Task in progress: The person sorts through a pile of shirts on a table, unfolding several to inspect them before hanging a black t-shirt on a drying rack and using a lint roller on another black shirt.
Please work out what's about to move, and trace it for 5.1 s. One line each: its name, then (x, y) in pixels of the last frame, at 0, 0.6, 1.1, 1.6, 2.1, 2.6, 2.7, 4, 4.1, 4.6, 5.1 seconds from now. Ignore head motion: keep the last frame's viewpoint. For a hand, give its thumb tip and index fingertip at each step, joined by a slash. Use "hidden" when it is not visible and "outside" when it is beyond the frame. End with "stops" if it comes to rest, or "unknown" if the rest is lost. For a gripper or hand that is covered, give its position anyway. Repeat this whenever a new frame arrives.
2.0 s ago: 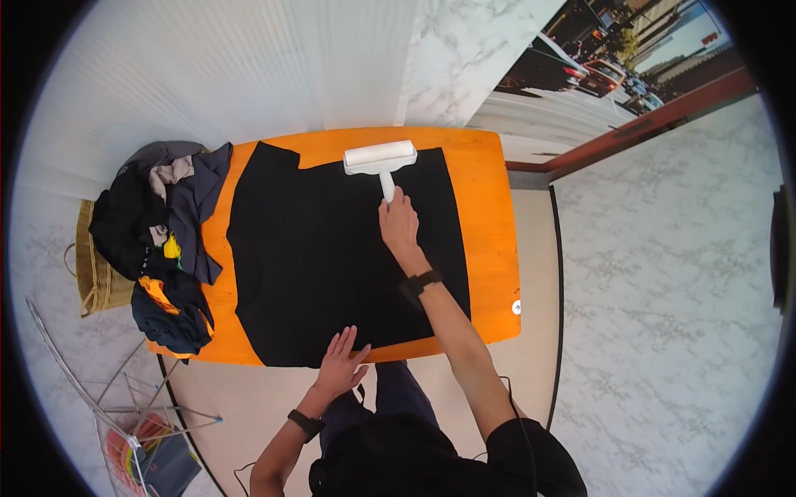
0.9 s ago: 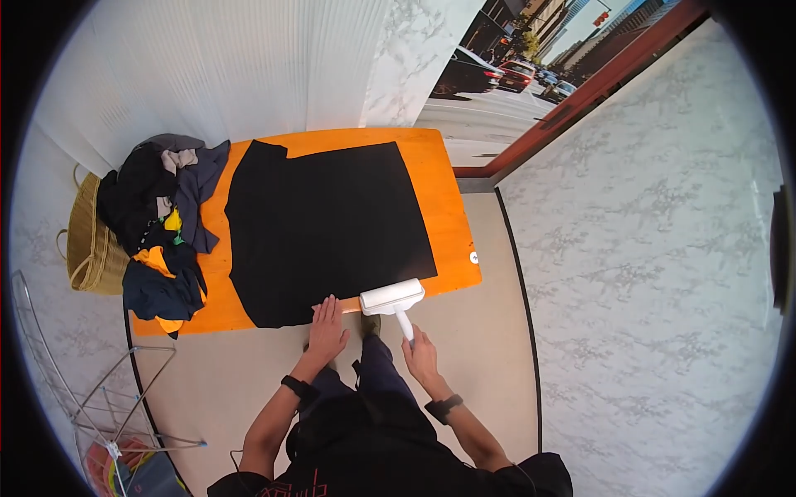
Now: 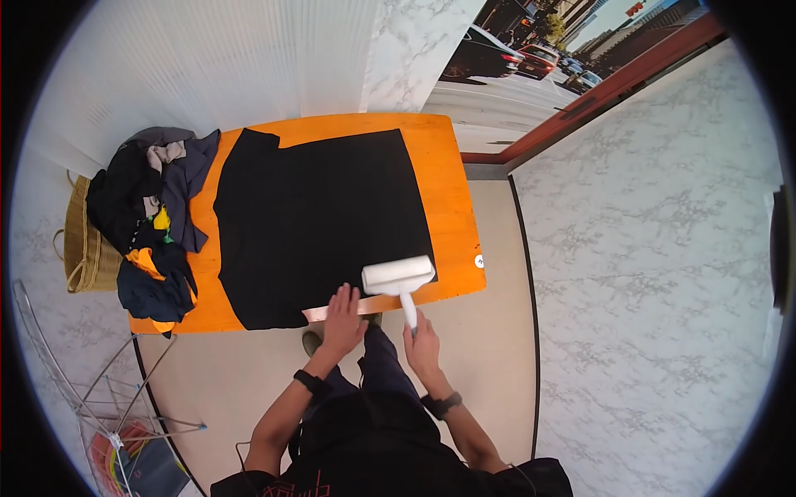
white lint roller: (400, 280) (389, 170) (386, 125) (396, 189) (420, 280) (387, 265) (379, 266) (447, 274) (470, 243) (460, 216) (460, 216)
left hand: (363, 321)/(353, 289) (386, 320)/(383, 292) (388, 317)/(383, 288) (384, 324)/(382, 291) (380, 331)/(378, 295) (338, 323)/(326, 290) (336, 323)/(323, 290) (279, 300)/(255, 277) (277, 286)/(255, 263) (273, 239)/(252, 220) unknown
right hand: (406, 326)/(415, 310) (395, 201)/(405, 190) (391, 152)/(400, 144) (405, 222)/(414, 213) (429, 321)/(439, 308) (400, 309)/(408, 294) (393, 305)/(401, 291) (453, 313)/(458, 303) (466, 283)/(473, 276) (426, 222)/(439, 200) (365, 161)/(376, 138)

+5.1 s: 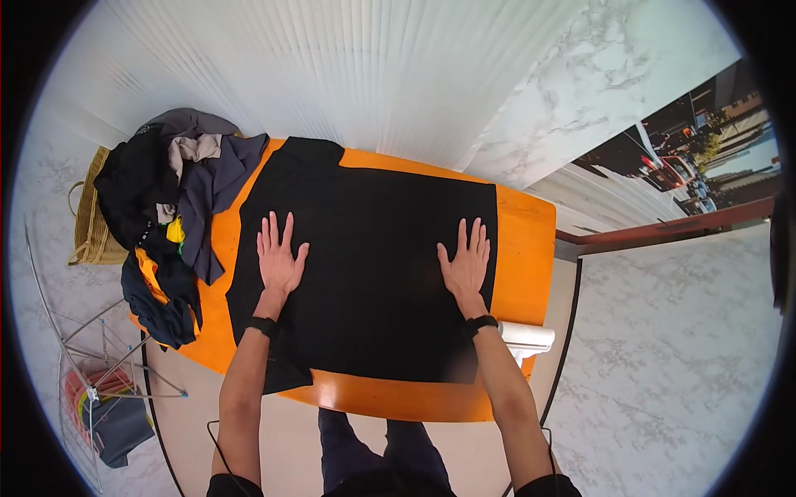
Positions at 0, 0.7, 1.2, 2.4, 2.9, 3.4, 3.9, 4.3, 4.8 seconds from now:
white lint roller: (524, 342) (524, 342) (522, 339) (254, 371) (269, 363) (263, 387) (251, 389) (269, 333) (368, 396)
right hand: (442, 245)/(466, 220) (472, 305)/(502, 285) (505, 362)/(518, 362) (252, 395)/(265, 402) (263, 392)/(278, 397) (258, 410)/(271, 414) (250, 411)/(263, 415) (262, 361)/(277, 368) (354, 421)/(364, 424)

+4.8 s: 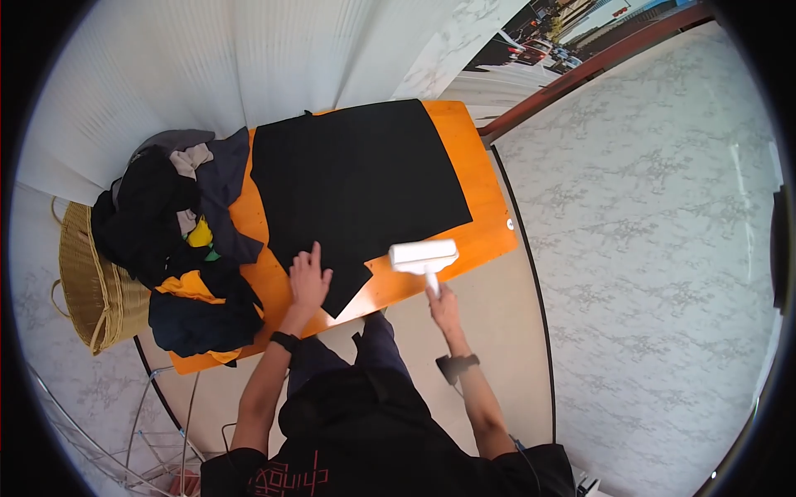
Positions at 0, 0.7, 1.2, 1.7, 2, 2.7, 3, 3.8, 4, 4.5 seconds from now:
white lint roller: (424, 261) (494, 200) (496, 199) (496, 199) (496, 199) (498, 197) (413, 231) (432, 232) (437, 235) (443, 230)
left hand: (326, 274)/(312, 242) (367, 248)/(342, 231) (375, 247)/(346, 228) (380, 250)/(345, 229) (381, 255)/(347, 232) (398, 282)/(379, 260) stops
right hand: (428, 285)/(433, 288) (494, 219)/(502, 214) (454, 228)/(465, 206) (454, 238)/(465, 214) (463, 242)/(474, 218) (496, 217)/(501, 219) (436, 250)/(441, 250) (447, 251)/(454, 251) (451, 252)/(458, 252) (461, 245)/(467, 245)

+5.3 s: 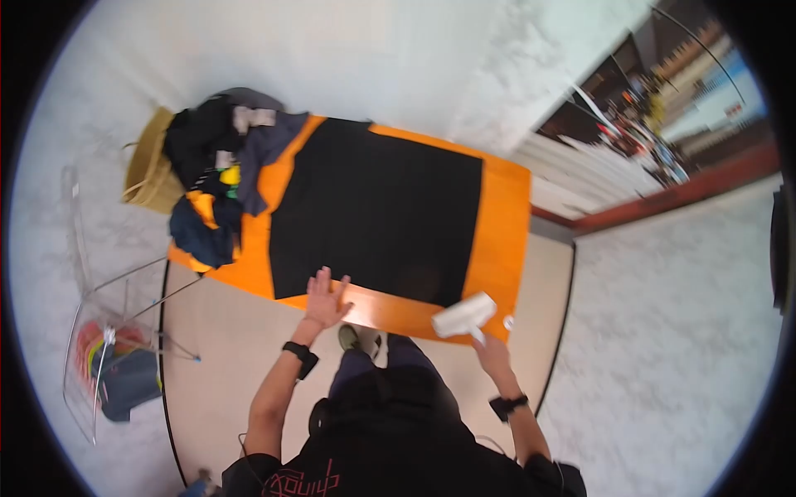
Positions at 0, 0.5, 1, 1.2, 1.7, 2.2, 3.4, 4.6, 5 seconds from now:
white lint roller: (466, 318) (501, 269) stops
black t-shirt: (373, 214) (373, 214) (373, 214) (377, 205) (380, 200) (362, 219) (162, 350) (143, 307) (141, 306)
left hand: (351, 304)/(346, 276) (293, 280)/(274, 265) (286, 258)/(277, 262) (298, 260)/(293, 262) (270, 209)/(268, 208) (279, 161)/(281, 152) (96, 364)/(91, 362) (122, 324)/(122, 325) (121, 324)/(120, 325)
right hand: (475, 338)/(483, 339) (488, 295)/(499, 293) (319, 246)/(333, 230) (269, 234)/(285, 218) (284, 205)/(292, 215) (255, 237)/(262, 241) (124, 330)/(131, 327) (140, 159)/(146, 162) (170, 176)/(171, 168)

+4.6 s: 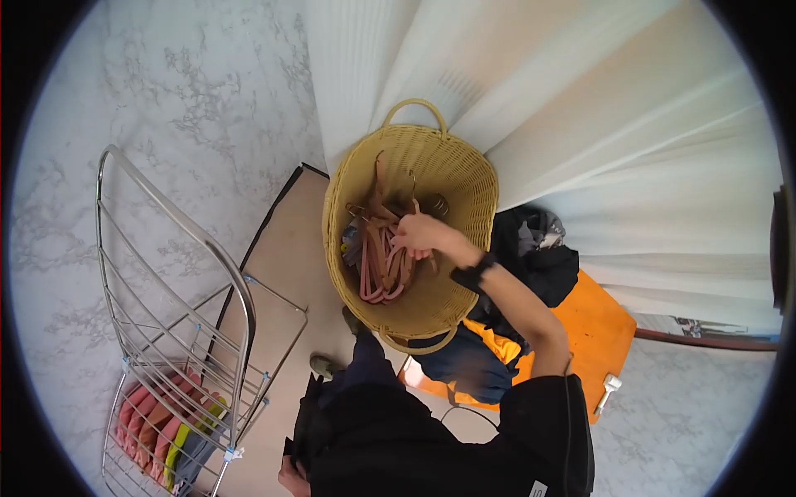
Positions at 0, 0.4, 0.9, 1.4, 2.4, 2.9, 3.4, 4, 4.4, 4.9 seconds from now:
black t-shirt: (308, 422) (304, 421) (303, 414) (306, 410) (308, 417) (317, 421) (321, 423) (323, 423) (322, 423) (306, 453)
pink plastic hanger: hidden hidden hidden hidden (400, 247) (399, 246) (396, 242) (391, 228) (387, 233) (515, 301)
left hand: (295, 460)/(290, 458) (303, 465)/(298, 465) (298, 458)/(295, 458) (303, 461)/(300, 461) (302, 457)/(300, 459) (307, 461)/(305, 461) (312, 463)/(308, 464) (316, 465)/(312, 465) (315, 462)/(311, 463) (302, 461)/(298, 458)
right hand: (395, 244)/(403, 251) (371, 244)/(370, 229) (425, 248)/(426, 243) (394, 242)/(399, 235) (405, 270)/(417, 273) (399, 260)/(408, 263) (403, 252)/(407, 261) (394, 240)/(404, 247) (393, 247)/(403, 249) (508, 350)/(490, 351)

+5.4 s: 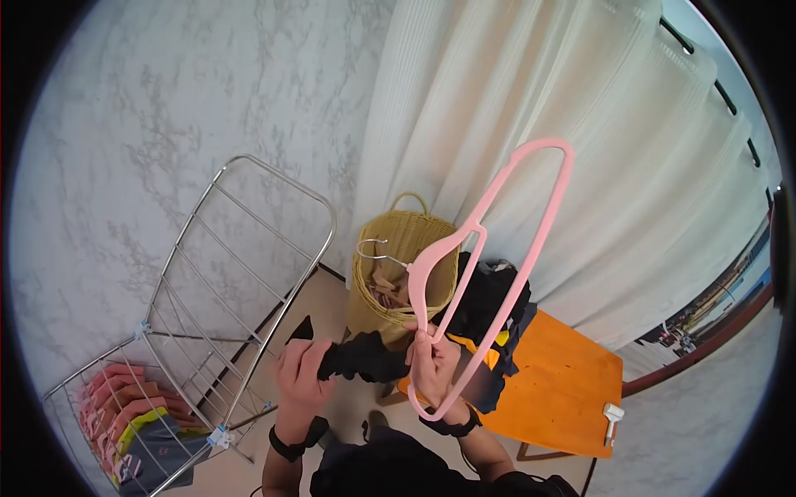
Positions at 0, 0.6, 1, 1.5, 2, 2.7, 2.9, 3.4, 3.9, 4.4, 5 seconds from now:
black t-shirt: (361, 359) (443, 441) (460, 437) (444, 431) (416, 448) (393, 409) (415, 406) (469, 416) (428, 425) (429, 425) (419, 431)
pink plastic hanger: (479, 273) (540, 289) (471, 303) (462, 346) (448, 380) (537, 263) (632, 283) (504, 296) (400, 355) (440, 375) (409, 392)
left hand: (329, 364)/(324, 343) (441, 399)/(438, 395) (440, 400)/(433, 401) (426, 426)/(421, 424) (399, 430)/(389, 432) (368, 363)/(351, 356) (395, 342)/(384, 329) (433, 351)/(427, 341) (342, 379)/(331, 378) (370, 399)/(353, 408) (375, 421)/(347, 424)
right hand: (420, 332)/(406, 323) (461, 344)/(450, 332) (455, 324)/(451, 318) (471, 308)/(464, 303) (454, 346)/(438, 359) (580, 294)/(552, 279) (644, 322)/(636, 303) (542, 355)/(505, 349) (460, 362)/(442, 366) (457, 375)/(438, 373) (417, 397)/(413, 391)

